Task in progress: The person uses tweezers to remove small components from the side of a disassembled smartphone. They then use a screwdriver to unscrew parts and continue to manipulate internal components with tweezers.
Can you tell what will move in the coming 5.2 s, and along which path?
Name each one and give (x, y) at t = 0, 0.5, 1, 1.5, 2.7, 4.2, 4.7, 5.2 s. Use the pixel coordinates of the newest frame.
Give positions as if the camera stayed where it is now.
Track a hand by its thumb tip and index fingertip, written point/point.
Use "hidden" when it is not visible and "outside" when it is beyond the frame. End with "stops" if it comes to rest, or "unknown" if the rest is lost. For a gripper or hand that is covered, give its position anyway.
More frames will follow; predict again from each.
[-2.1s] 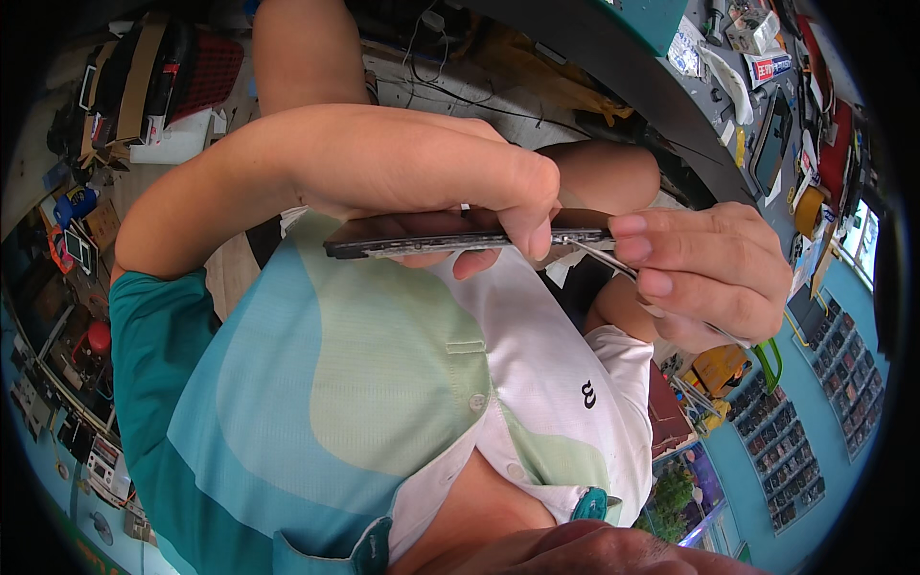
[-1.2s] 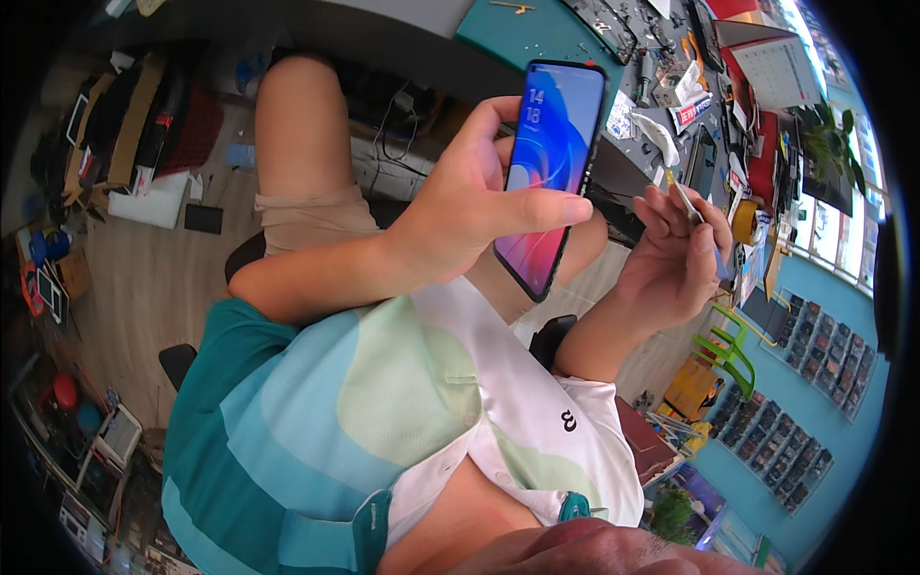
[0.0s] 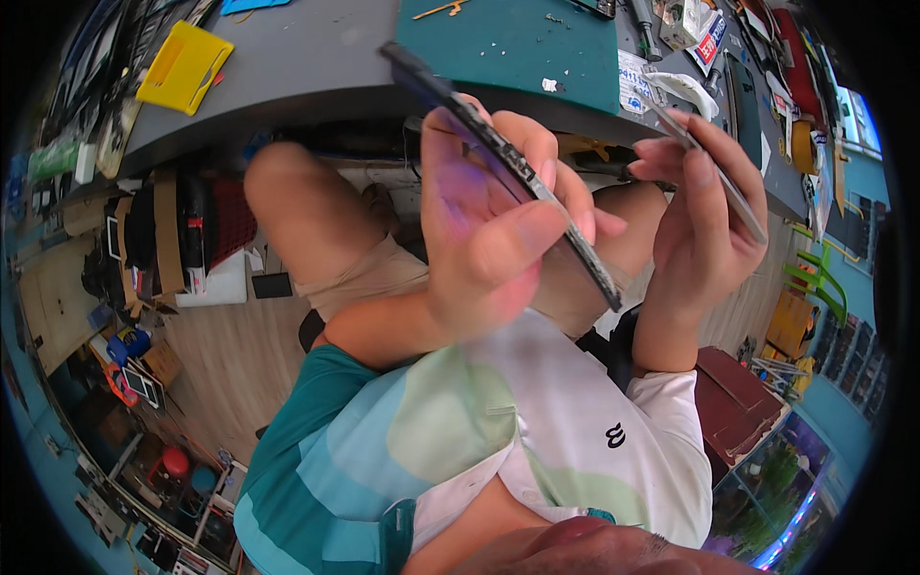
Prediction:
disassembled smartphone: (510, 170) (476, 175) (477, 160) (476, 147) (478, 143) (488, 131) stops
metal tweezers: (707, 162) (667, 76) (652, 67) (651, 67) (653, 67) (647, 80) (640, 107) (599, 116)
left hand: (537, 217)/(485, 104) (519, 228)/(465, 133) (514, 194)/(463, 125) (520, 179)/(465, 107) (522, 172)/(472, 106) (506, 135)/(471, 105) (507, 137)/(471, 99) (526, 151)/(465, 105)
right hand: (697, 161)/(694, 115) (648, 75)/(651, 47) (639, 68)/(642, 41) (639, 66)/(643, 43) (640, 65)/(644, 41) (636, 81)/(617, 60) (635, 110)/(616, 88) (605, 123)/(579, 99)

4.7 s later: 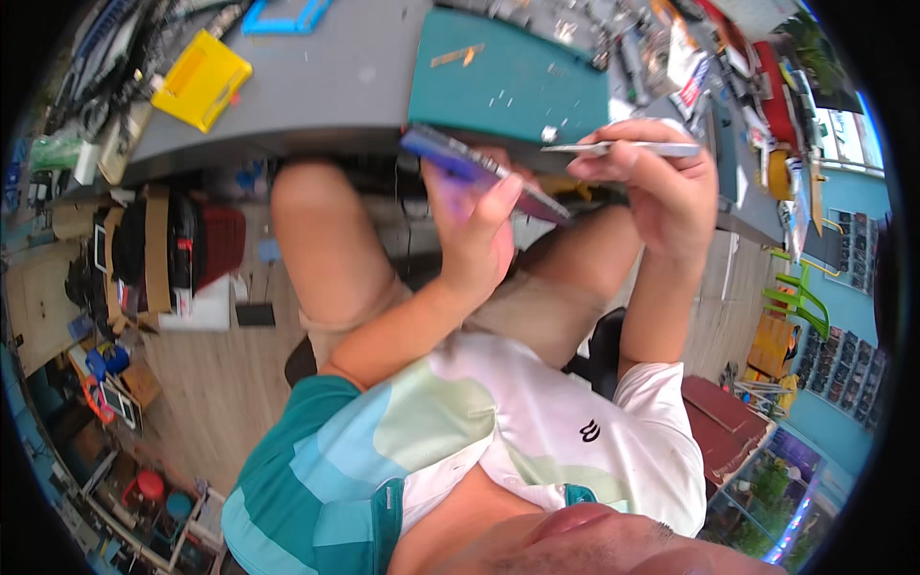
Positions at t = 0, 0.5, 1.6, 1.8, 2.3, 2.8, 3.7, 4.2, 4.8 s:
metal tweezers: (622, 148) (586, 158) (577, 142) (577, 142) (573, 144) (582, 157) stops
left hand: (502, 178)/(468, 141) (519, 191)/(462, 148) (497, 187)/(461, 145) (498, 186)/(461, 144) (493, 188)/(458, 134) (516, 198)/(465, 147) stops
right hand: (619, 151)/(602, 131) (592, 164)/(568, 143) (566, 151)/(548, 138) (566, 151)/(546, 137) (563, 148)/(547, 136) (584, 160)/(561, 139) (586, 172)/(564, 149) stops

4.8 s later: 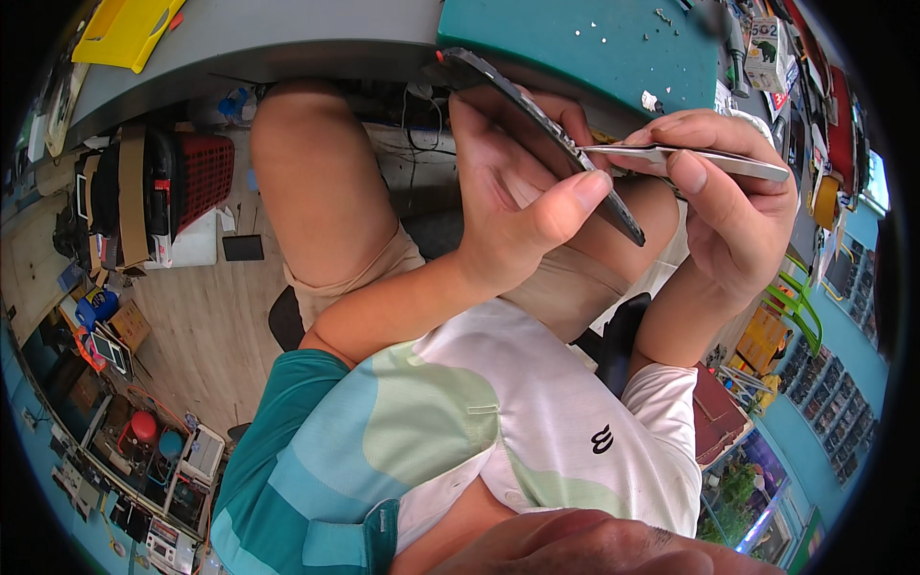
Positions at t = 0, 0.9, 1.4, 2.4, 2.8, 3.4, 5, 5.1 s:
disassembled smartphone: (543, 138) (539, 137) (542, 164) outside outside outside outside outside
metal tweezers: (686, 157) (684, 156) (702, 137) (705, 85) (709, 73) (705, 65) (719, 96) (720, 87)
left hand: (583, 184)/(526, 81) (579, 184)/(525, 83) (579, 198)/(529, 109) outside outside outside (561, 60)/outside (562, 54)/outside
right hand: (686, 176)/(663, 131) (683, 178)/(664, 132) (708, 140)/(681, 101) (696, 74)/(675, 55) (700, 62)/(676, 42) (692, 54)/(667, 34) (710, 82)/(683, 58) (711, 76)/(684, 52)

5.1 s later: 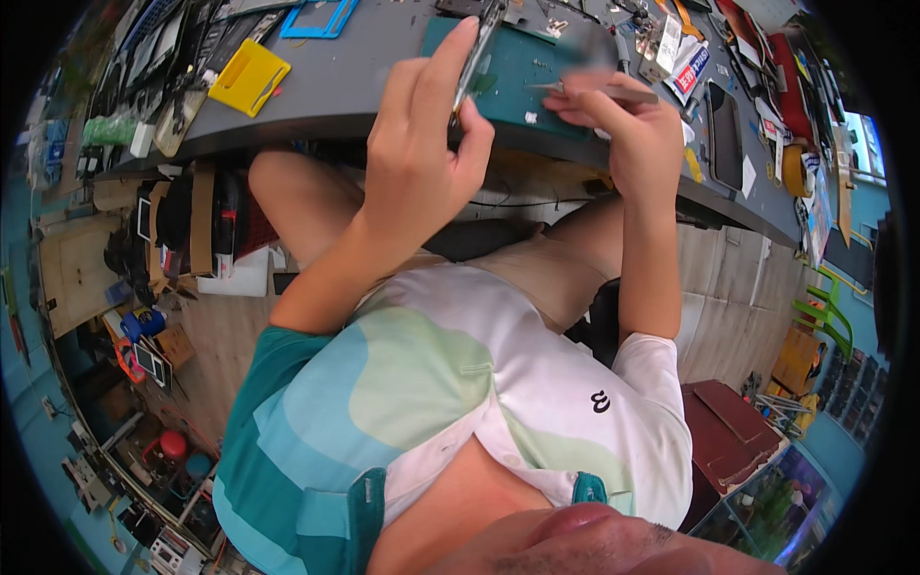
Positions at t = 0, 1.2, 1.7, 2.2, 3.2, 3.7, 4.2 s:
metal tweezers: (595, 91) (702, 84) hidden hidden hidden hidden hidden
left hand: (466, 105)/(465, 25) (458, 105)/(456, 28) (453, 102)/(449, 33) (447, 105)/(437, 32) (459, 104)/(450, 33) (448, 105)/(445, 31) (446, 109)/(439, 41)
right hand: (579, 85)/(568, 77) (718, 77)/(674, 50) unknown

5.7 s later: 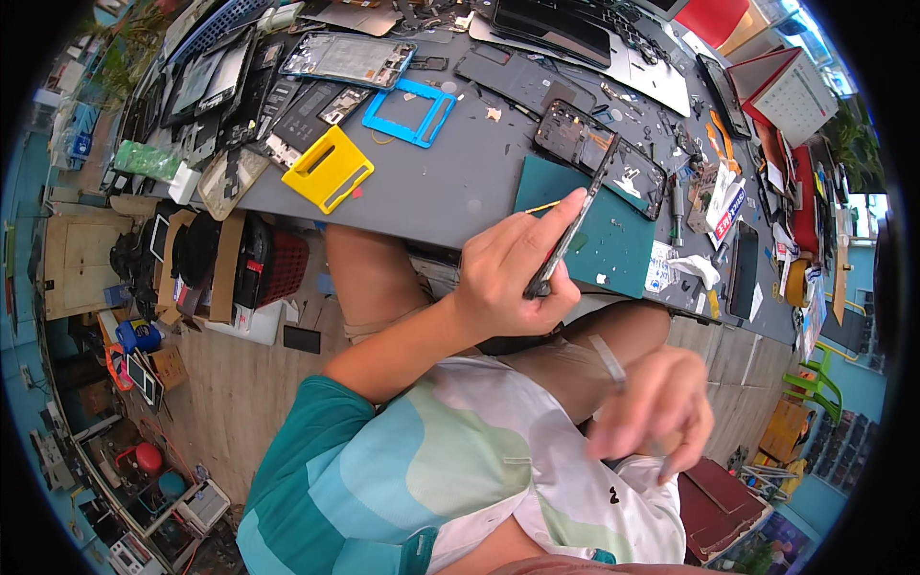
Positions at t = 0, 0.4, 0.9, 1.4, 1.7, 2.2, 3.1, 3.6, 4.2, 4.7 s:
metal tweezers: (621, 377) (723, 274) (681, 222) (665, 250) (659, 261) (654, 265) stops
left hand: (548, 259)/(566, 194) (542, 267)/(554, 201) (541, 268)/(559, 202) (545, 270)/(570, 211) stops
right hand: (669, 474)/(657, 441) (776, 322)/(754, 262) (675, 237)/(673, 204) (619, 248)/(647, 221) (623, 252)/(632, 230) (604, 253)/(626, 227) stops

